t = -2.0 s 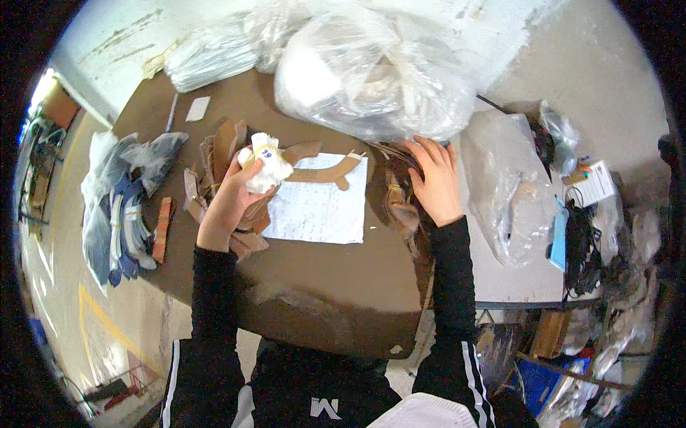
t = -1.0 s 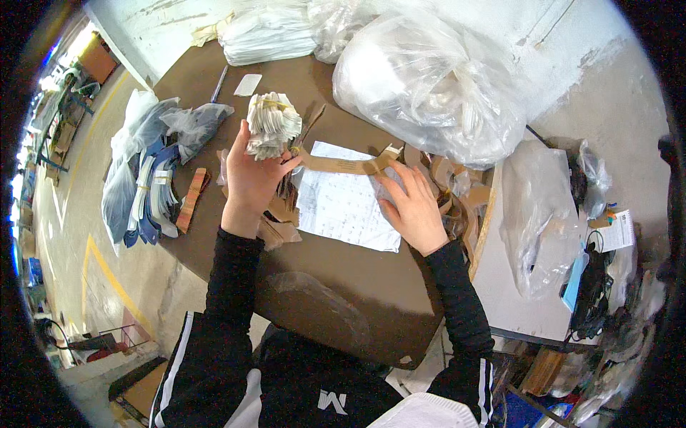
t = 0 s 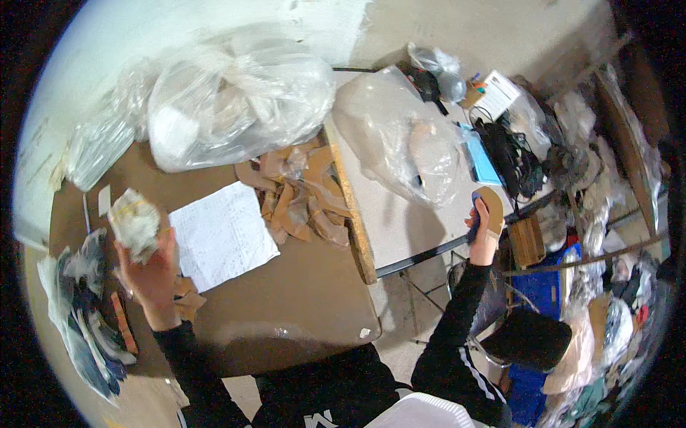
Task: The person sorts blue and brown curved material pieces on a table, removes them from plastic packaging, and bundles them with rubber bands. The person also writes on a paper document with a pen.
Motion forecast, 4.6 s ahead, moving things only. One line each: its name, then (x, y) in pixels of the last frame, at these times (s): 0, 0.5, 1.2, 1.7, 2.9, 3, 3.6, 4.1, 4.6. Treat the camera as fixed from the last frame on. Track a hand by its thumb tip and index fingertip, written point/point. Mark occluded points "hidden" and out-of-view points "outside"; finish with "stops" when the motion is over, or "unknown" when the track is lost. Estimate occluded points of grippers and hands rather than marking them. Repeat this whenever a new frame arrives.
banded bundle of white pieces: (136, 223) (185, 222) (230, 214) (251, 210) hidden hidden hidden hidden hidden
yellow rubber band: hidden hidden hidden hidden hidden hidden hidden (227, 237) (367, 135)
brown curved piece: hidden hidden hidden hidden hidden hidden (277, 196) (226, 233) (356, 145)
left hand: (118, 242)/(131, 218) (186, 243)/(182, 205) (237, 240)/(219, 210) (236, 249)/(226, 215) (197, 228)/(203, 218) (195, 227)/(202, 217) (237, 235)/(244, 226) (206, 228)/(220, 219) (258, 244)/(255, 229)
right hand: (481, 197)/(477, 197) (469, 130)/(472, 118) (233, 232)/(224, 193) (261, 174)/(236, 174) (366, 152)/(408, 113) (322, 157)/(347, 114) (277, 189)/(274, 178) (245, 230)/(234, 220) (331, 159)/(332, 143)

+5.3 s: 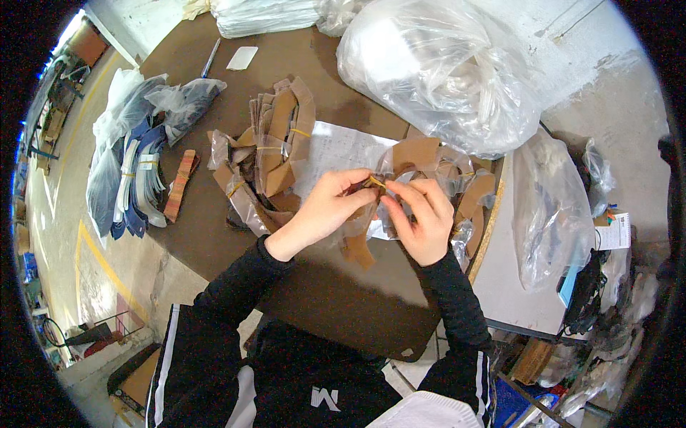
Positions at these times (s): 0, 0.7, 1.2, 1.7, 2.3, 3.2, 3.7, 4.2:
yellow rubber band: (376, 182) (408, 199) (496, 188) (450, 186) (455, 190) (462, 196) (455, 197) (431, 190)
brown curved piece: (377, 187) (371, 196) (372, 188) (378, 200) (376, 174) (386, 172) (380, 165) (392, 182)
left hand: (375, 197)/(377, 193) (368, 195)/(378, 199) (371, 186)/(376, 201) (380, 192)/(387, 210) (369, 186)/(377, 194) (359, 185)/(375, 194) (369, 173)/(388, 176) (384, 199)/(393, 174)
right hand: (391, 196)/(397, 185) (477, 190)/(466, 222) (468, 179)/(475, 149) (418, 180)/(418, 172) (468, 166)/(457, 149) (415, 192)/(431, 157) (414, 189)/(427, 165) (392, 197)/(399, 181)

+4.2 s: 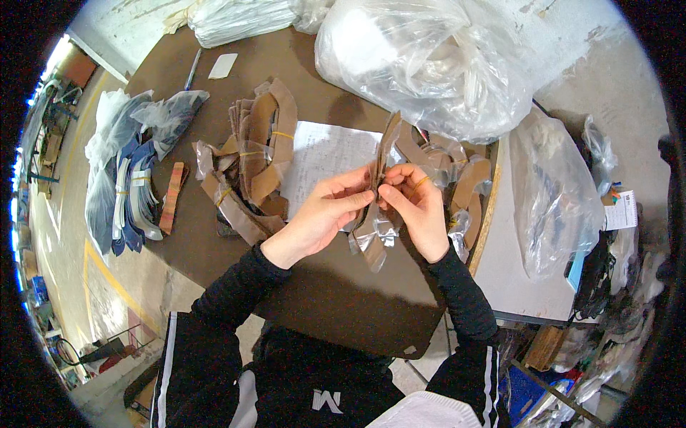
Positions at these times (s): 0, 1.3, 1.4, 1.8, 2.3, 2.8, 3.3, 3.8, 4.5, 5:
handwritten paper sheet: (334, 163) (334, 163) (334, 163) (334, 163) (334, 163) (312, 176) (330, 184) (336, 160) (315, 156) (315, 156)
yellow rubber band: (421, 182) (419, 184) (413, 188) (416, 188) (420, 189) (378, 206) (354, 175) (366, 181) (403, 163) hidden
brown curved piece: (379, 177) (379, 174) (380, 172) (376, 191) (363, 191) (222, 126) (242, 131) (233, 135) (361, 182) (360, 174)
left hand: (372, 195)/(381, 168) (376, 195)/(383, 182) (371, 193)/(377, 185) (363, 183)/(372, 185) (355, 180)/(366, 174) (206, 116)/(217, 100) (225, 113)/(244, 98) (220, 116)/(237, 103) (367, 189)/(376, 168) (358, 190)/(372, 151)
right hand: (380, 192)/(387, 175) (381, 193)/(378, 190) (377, 197)/(375, 192) (393, 187)/(388, 190) (386, 191)/(379, 180) (344, 229)/(325, 196) (330, 185)/(328, 156) (336, 184)/(338, 150) (362, 173)/(371, 169) (359, 174)/(372, 160)

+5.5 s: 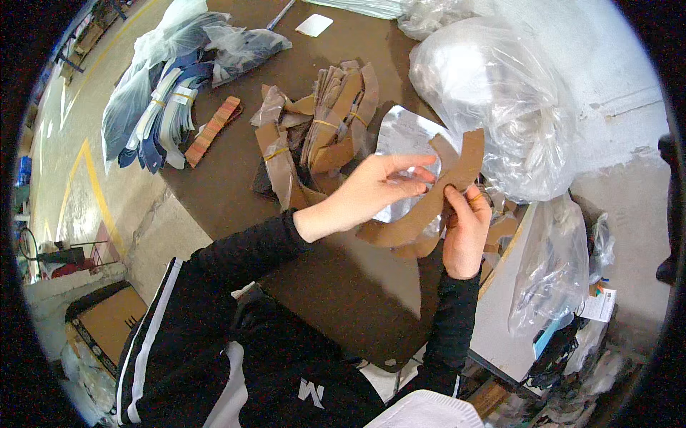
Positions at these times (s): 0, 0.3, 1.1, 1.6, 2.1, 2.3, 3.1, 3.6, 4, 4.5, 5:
yellow rubber band: hidden hidden hidden (454, 199) hidden hidden hidden hidden (476, 198) (452, 199) (472, 200)
clear plastic film strip: hidden hidden (393, 141) (390, 175) (384, 140) (384, 156) (390, 203) (334, 327) hidden hidden hidden
brown curved piece: (439, 196) (442, 199) (433, 188) (428, 172) (447, 197) (423, 198) (474, 200) (452, 194) (446, 200) (420, 184) (418, 189)
brown curved piece: hidden hidden hidden hidden hidden hidden hidden hidden (418, 172) (409, 181) (400, 191)
left hand: (421, 188)/(434, 161) (418, 169)/(426, 165) (411, 172)/(414, 166) (396, 160)/(409, 162) (408, 152)/(416, 152) (418, 171)/(421, 173) (413, 234)/(414, 243) (412, 164)/(418, 161) (411, 171)/(418, 174) (409, 189)/(408, 182) (408, 174)/(414, 170)
right hand: (450, 188)/(447, 177) (449, 191)/(448, 179) (442, 182)/(439, 168) (427, 191)/(423, 176) (464, 195)/(448, 185) (434, 196)/(419, 183) (497, 182)/(488, 179) (464, 183)/(459, 178) (450, 182)/(451, 165) (416, 190)/(424, 191) (435, 187)/(435, 181)

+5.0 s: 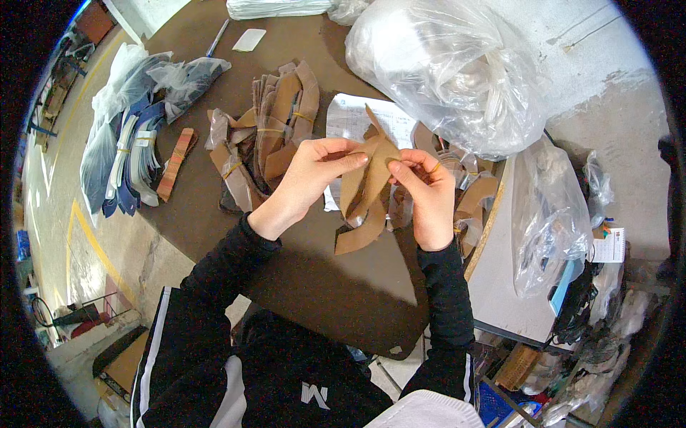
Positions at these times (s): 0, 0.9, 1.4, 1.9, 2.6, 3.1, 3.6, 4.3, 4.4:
yellow rubber band: (435, 169) (417, 198) hidden hidden hidden hidden hidden hidden hidden
brown curved piece: (377, 171) (373, 156) (416, 151) (487, 201) (418, 341) (394, 316) (361, 301) (365, 265) (365, 265)
brown curved piece: (356, 177) (348, 153) (344, 140) (297, 129) (355, 279) stops
left hand: (363, 159)/(370, 153) (360, 158)/(362, 152) (324, 123)/(331, 115) (308, 105)/(318, 105) (370, 279)/(391, 263) (397, 287)/(412, 270) (372, 279)/(390, 265) (377, 198)/(366, 191) (377, 202)/(367, 195)
right hand: (393, 164)/(393, 159) (368, 179)/(380, 178) (441, 152)/(436, 142) (517, 175)/(512, 153) (447, 309)/(442, 303) (418, 290)/(413, 282) (399, 289)/(397, 278) (389, 243)/(400, 235) (380, 239)/(394, 233)

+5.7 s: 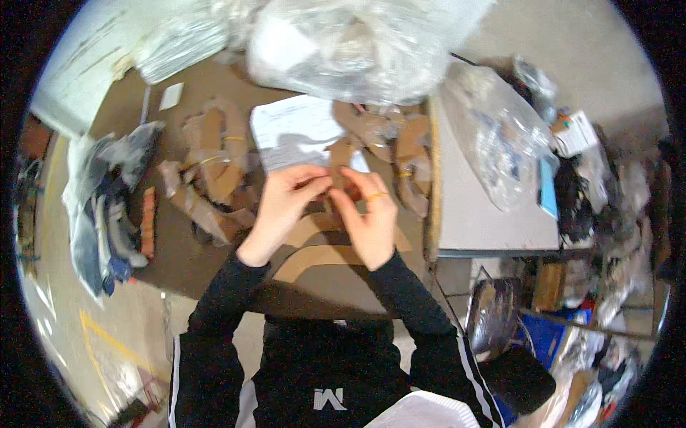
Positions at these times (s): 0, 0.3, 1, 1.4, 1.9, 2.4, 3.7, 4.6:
brown curved piece: (340, 171) (332, 179) (332, 168) (328, 156) (290, 138) (267, 147) (280, 138) (335, 256)
brown curved piece: hidden hidden hidden (341, 188) (435, 186) (351, 232) (314, 227) (314, 227)
left hand: (325, 181)/(328, 177) (330, 182)/(330, 179) (330, 178)/(328, 170) (328, 178)/(328, 172) (242, 138)/(244, 133) (343, 242)/(361, 217) (271, 143)/(268, 121) (296, 274)/(302, 257)
right hand: (337, 194)/(342, 174) (346, 192)/(347, 184) (344, 191)/(344, 190) (364, 189)/(362, 192) (495, 197)/(490, 200) (413, 214)/(408, 207) (310, 147)/(317, 134) (402, 259)/(403, 250)

